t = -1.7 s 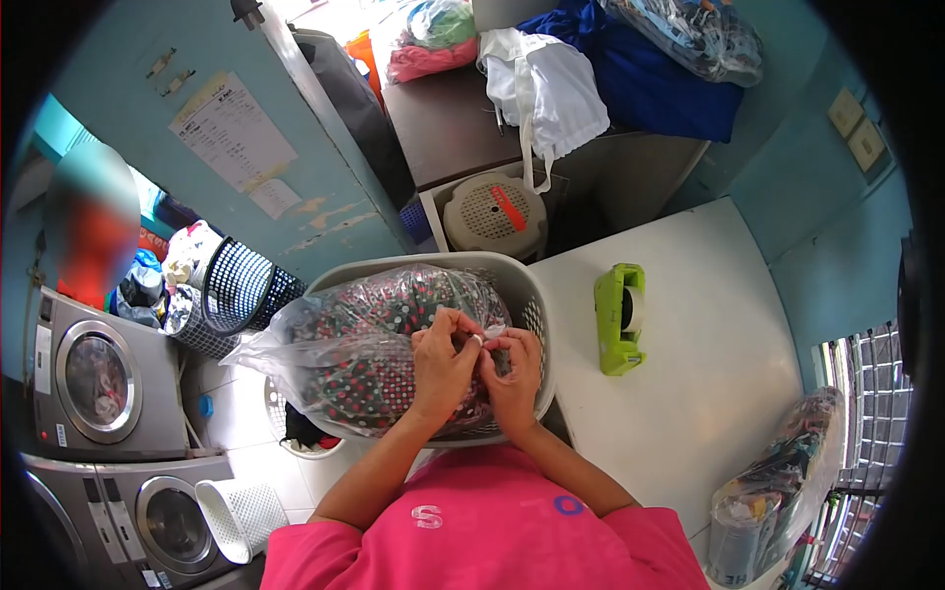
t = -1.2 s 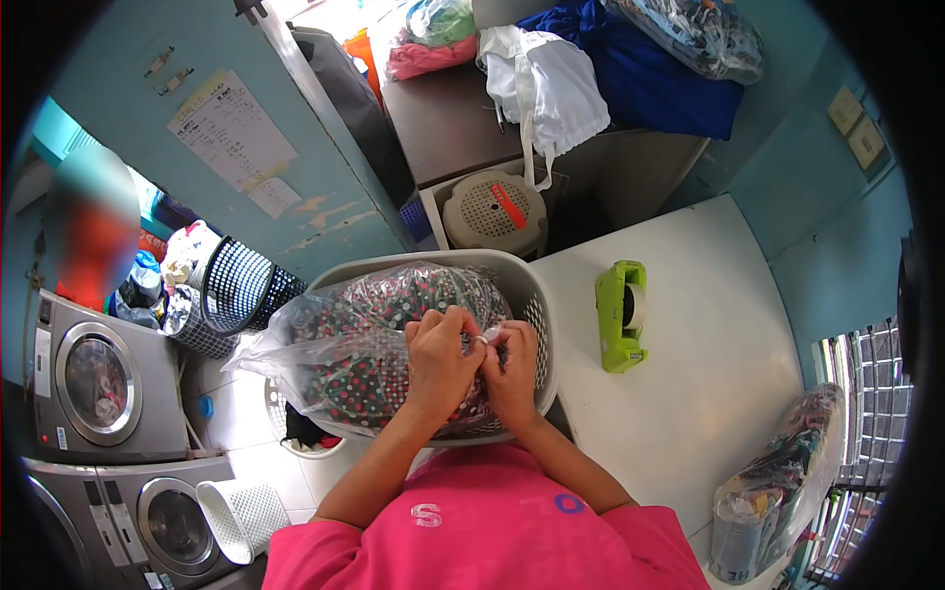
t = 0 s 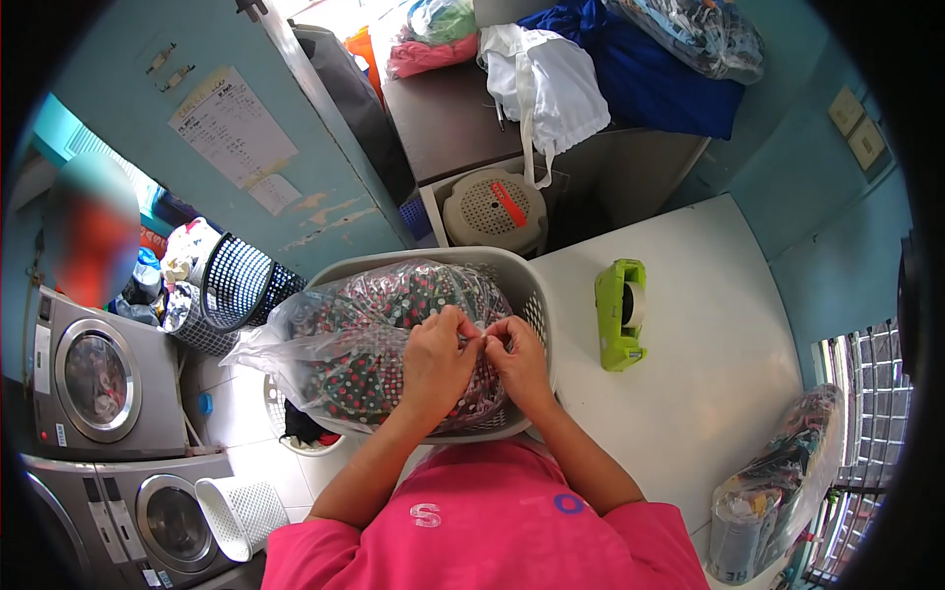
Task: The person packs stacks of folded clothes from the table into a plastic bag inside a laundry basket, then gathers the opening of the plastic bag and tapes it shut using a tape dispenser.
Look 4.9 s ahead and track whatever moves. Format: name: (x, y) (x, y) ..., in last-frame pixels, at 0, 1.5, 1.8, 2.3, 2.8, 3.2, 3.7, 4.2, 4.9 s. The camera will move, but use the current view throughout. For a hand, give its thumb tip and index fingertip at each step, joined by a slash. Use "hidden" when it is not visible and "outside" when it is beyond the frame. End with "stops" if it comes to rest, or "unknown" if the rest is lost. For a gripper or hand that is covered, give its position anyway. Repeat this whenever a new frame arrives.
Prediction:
clear plastic bag of folded clothes: (387, 347) (387, 343) (387, 343) (389, 345) (393, 348) (392, 347) (389, 346) (388, 346) (426, 344)
left hand: (477, 340)/(463, 331) (474, 330)/(478, 326) (484, 337)/(480, 327) (486, 343)/(486, 331) (421, 319)/(427, 310) (436, 340)/(434, 333) (437, 328)/(438, 314) (434, 336)/(429, 324) (435, 335)/(430, 327)
right hand: (488, 341)/(492, 337) (494, 345)/(492, 333) (498, 334)/(497, 325) (514, 333)/(512, 328) (498, 343)/(506, 334) (483, 336)/(485, 329) (465, 340)/(467, 329) (462, 334)/(464, 328) (661, 342)/(656, 351)

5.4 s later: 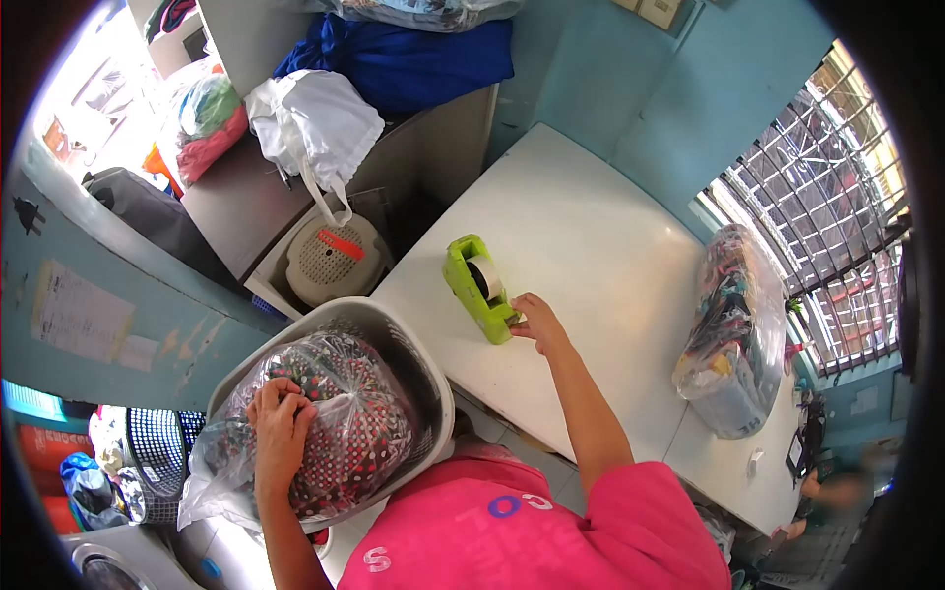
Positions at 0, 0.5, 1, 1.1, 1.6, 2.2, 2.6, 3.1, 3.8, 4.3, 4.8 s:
clear plastic bag of folded clothes: (312, 425) (313, 425) (312, 428) (303, 432) (299, 439) (289, 448) (293, 445) (293, 444) (299, 440) (300, 432) (300, 432)
strip of clear tape: (509, 311) (516, 334) (509, 345) (516, 345) (504, 368) (303, 413) (303, 412) (309, 414) (310, 407) hidden hidden
left hand: (312, 414)/(305, 410) (315, 412)/(306, 410) (312, 412)/(305, 409) (311, 412)/(303, 406) (309, 413)/(302, 409) (309, 413)/(303, 409) (310, 413)/(303, 407) (315, 420)/(304, 413) (284, 414)/(281, 410) (184, 431)/(188, 413) (476, 330)/(480, 328)
right hand: (512, 301)/(510, 308) (528, 348)/(528, 348) (511, 344)/(511, 349) (516, 344)/(517, 348) (505, 373)/(508, 372) (313, 400)/(315, 387) (314, 408)/(318, 389) (317, 407)/(317, 382) (330, 381)/(309, 347) (358, 311)/(349, 298) (522, 293)/(522, 300)

